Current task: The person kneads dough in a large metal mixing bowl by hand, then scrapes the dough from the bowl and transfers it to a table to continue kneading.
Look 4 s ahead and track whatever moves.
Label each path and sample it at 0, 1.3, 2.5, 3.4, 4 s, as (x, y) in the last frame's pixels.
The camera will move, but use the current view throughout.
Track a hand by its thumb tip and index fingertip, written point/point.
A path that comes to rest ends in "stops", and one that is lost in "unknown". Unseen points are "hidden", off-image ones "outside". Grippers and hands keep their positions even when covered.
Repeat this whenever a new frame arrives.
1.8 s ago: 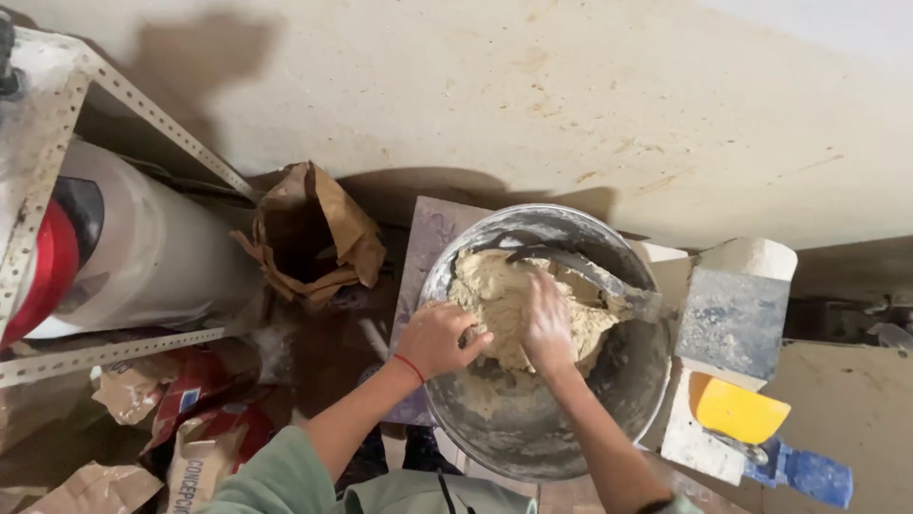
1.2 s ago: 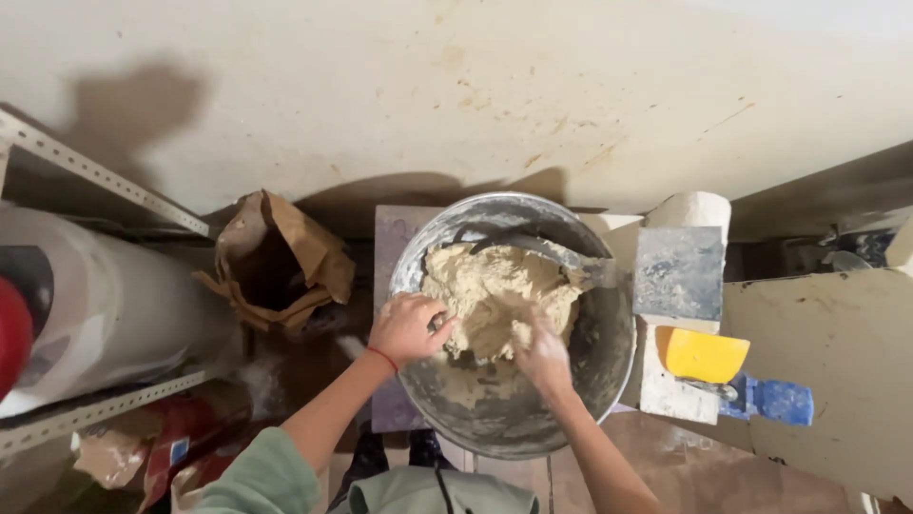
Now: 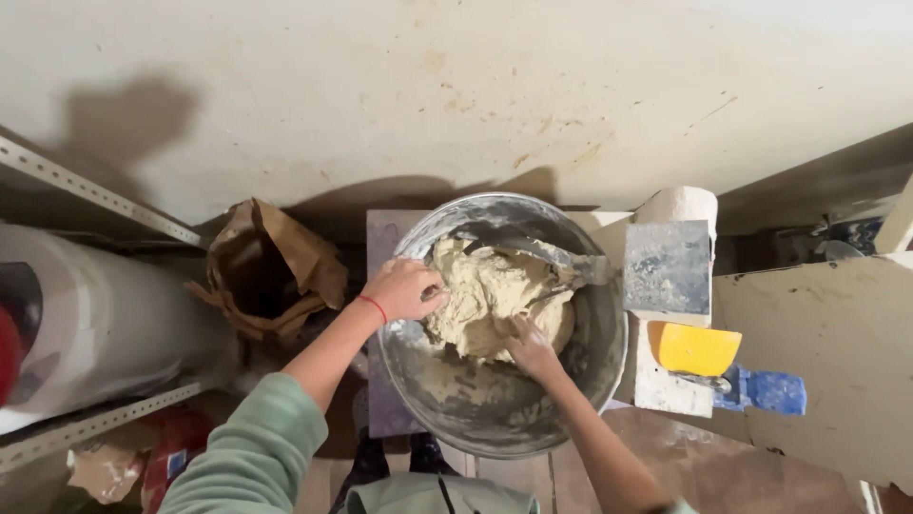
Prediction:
pale dough mass: (494, 300) (500, 318) (509, 315) stops
left hand: (446, 296)/(428, 295) (479, 252)/(474, 237) (423, 272)/(423, 242) (417, 271)/(430, 254) (426, 267)/(442, 248)
right hand: (505, 337)/(511, 321) (523, 324)/(544, 305) (410, 292)/(398, 275) (451, 390)/(436, 375) (418, 361)/(417, 360)

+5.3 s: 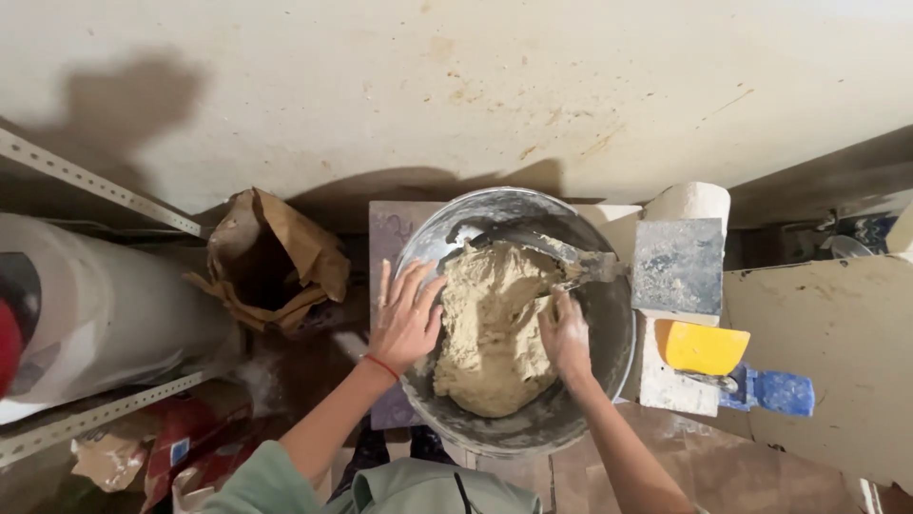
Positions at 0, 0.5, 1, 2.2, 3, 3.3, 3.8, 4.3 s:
pale dough mass: (495, 326) (487, 330) (484, 319) (472, 325) (463, 336) (476, 333) (467, 339) (473, 335)
left hand: (437, 308)/(443, 279) (455, 263)/(472, 243) (483, 204)/(506, 184) (414, 246)/(404, 211) (407, 249)/(399, 217) (412, 248)/(403, 216) (412, 245)/(407, 215) (417, 241)/(412, 213)
right hand: (535, 316)/(553, 290) (484, 294)/(517, 267) (574, 304)/(584, 290) (514, 341)/(519, 334) (483, 246)/(479, 220) (460, 269)/(462, 255) (488, 321)/(472, 290) (559, 249)/(568, 230)

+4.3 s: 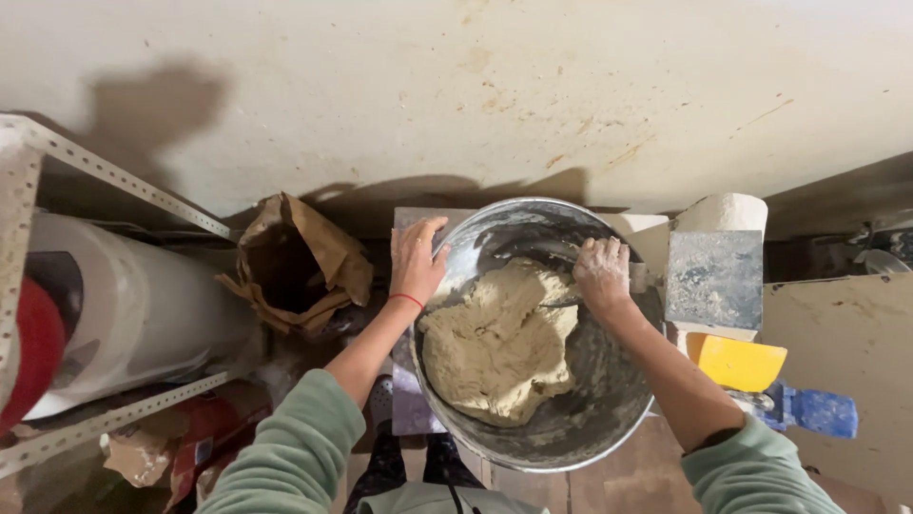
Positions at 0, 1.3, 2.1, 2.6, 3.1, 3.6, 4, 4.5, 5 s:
pale dough mass: (496, 343) (496, 343) (496, 343) (494, 342) (495, 351) (505, 332) stops
large metal mixing bowl: (535, 334) (537, 333) (539, 332) (537, 338) (541, 351) (552, 323) (550, 321) (550, 316) (553, 312)
left hand: (448, 248)/(444, 220) (446, 244)/(446, 223) (445, 244)/(443, 227) (458, 236)/(460, 220) (480, 239)/(479, 219) (465, 245)/(459, 231) (460, 247)/(454, 231) (457, 250)/(446, 234) (449, 272)/(438, 259)
right hand: (586, 258)/(595, 240) (596, 301)/(592, 298) (603, 281)/(599, 277) (582, 300)/(577, 301) (579, 311)/(560, 319) (505, 354)/(517, 334) (576, 327)/(579, 328) (567, 326)/(564, 315) (531, 340)/(518, 340)

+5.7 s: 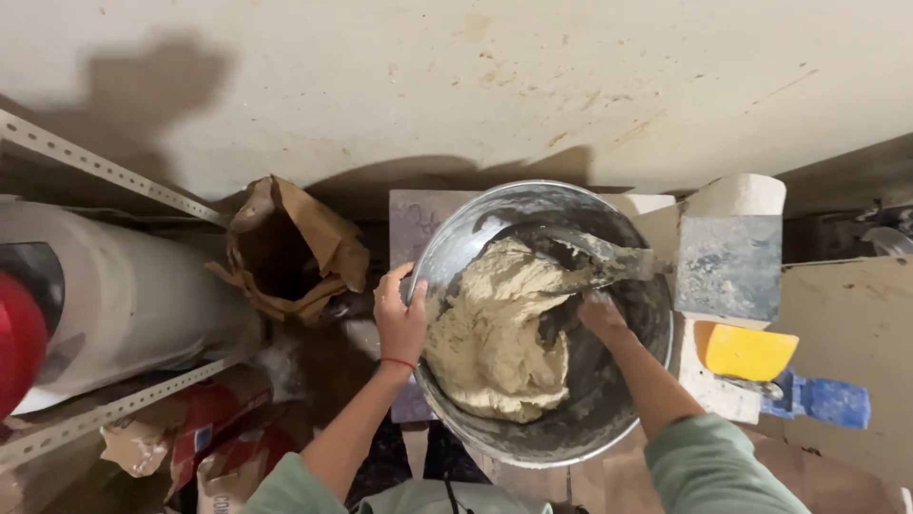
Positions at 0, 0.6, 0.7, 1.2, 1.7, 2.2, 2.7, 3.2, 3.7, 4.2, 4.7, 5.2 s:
pale dough mass: (498, 331) (486, 342) (477, 346) (475, 327) (485, 336) (479, 322) (465, 317) (465, 317) (469, 317) (468, 325) (474, 325) (482, 333)
left hand: (420, 281)/(411, 268) (415, 287)/(402, 270) (413, 289)/(400, 273) (410, 314)/(390, 295) (437, 252)/(429, 221) (575, 298)/(572, 275) (585, 275)/(589, 260) (579, 269)/(579, 263) (548, 302)/(563, 271) (531, 292)/(532, 291) (466, 292)/(486, 258) (466, 305)/(475, 270)
right hand: (583, 302)/(586, 289) (527, 350)/(514, 363) (514, 357)/(497, 373) (441, 300)/(428, 312) (597, 308)/(606, 298) (609, 297)/(626, 279) (619, 278)/(606, 263) (602, 269)/(603, 256) (580, 291)/(586, 286) (536, 288)/(537, 285) (546, 295)/(563, 287) (568, 279)/(566, 280)

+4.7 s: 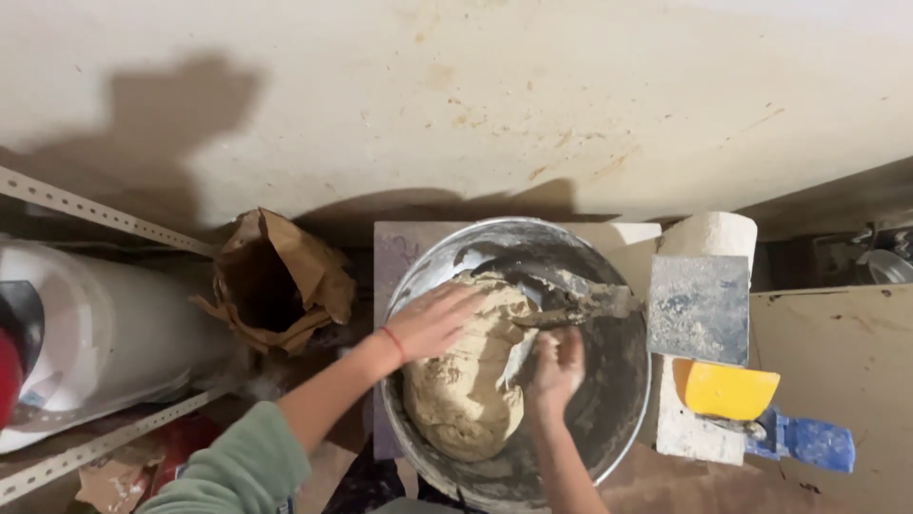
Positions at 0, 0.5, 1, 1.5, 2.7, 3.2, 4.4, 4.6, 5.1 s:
pale dough mass: (466, 366) (476, 372) (486, 379) (494, 400) (505, 405) (519, 414) (477, 427) (482, 443) (491, 448)
large metal mixing bowl: (516, 364) (524, 368) (523, 376) (515, 409) (523, 411) (532, 409) (531, 408) (532, 411) (547, 398)
left hand: (459, 331)/(479, 296) (457, 348)/(466, 312) (493, 460)/(492, 419) (440, 399)/(443, 353) (433, 438)/(451, 409) (430, 420)/(454, 389) (414, 316)/(419, 272) (421, 304)/(427, 257) (487, 300)/(496, 279)
right hand: (542, 332)/(560, 323) (566, 314)/(564, 314) (532, 317)/(520, 328) (519, 333)/(521, 344) (479, 320)/(502, 332) (445, 438)/(439, 398) (419, 343)/(426, 337) (453, 421)/(457, 419) (505, 498)/(502, 448)

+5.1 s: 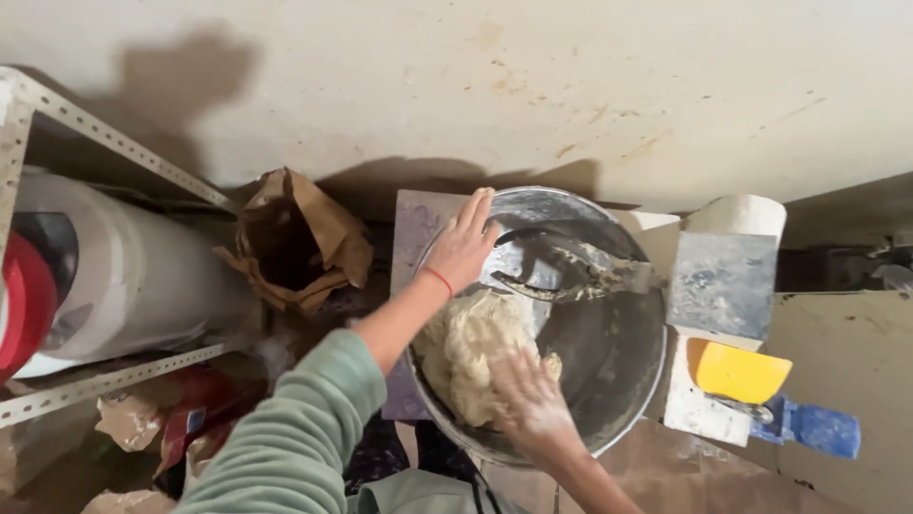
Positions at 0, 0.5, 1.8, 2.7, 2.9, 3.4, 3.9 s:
pale dough mass: (482, 357) (488, 367) (490, 371) (489, 375) (495, 383) (504, 372) (494, 369)
left hand: (489, 240)/(499, 222) (490, 294)/(483, 294) (510, 308)/(497, 280) (519, 340)/(503, 333) (513, 367)/(500, 364) (491, 301)/(462, 289) (483, 293)/(452, 278)
right hand: (491, 410)/(492, 368) (530, 314)/(529, 310) (520, 314)/(521, 304) (523, 353)/(525, 351) (515, 326)/(512, 316) (563, 334)/(557, 324) (545, 329)/(535, 347)

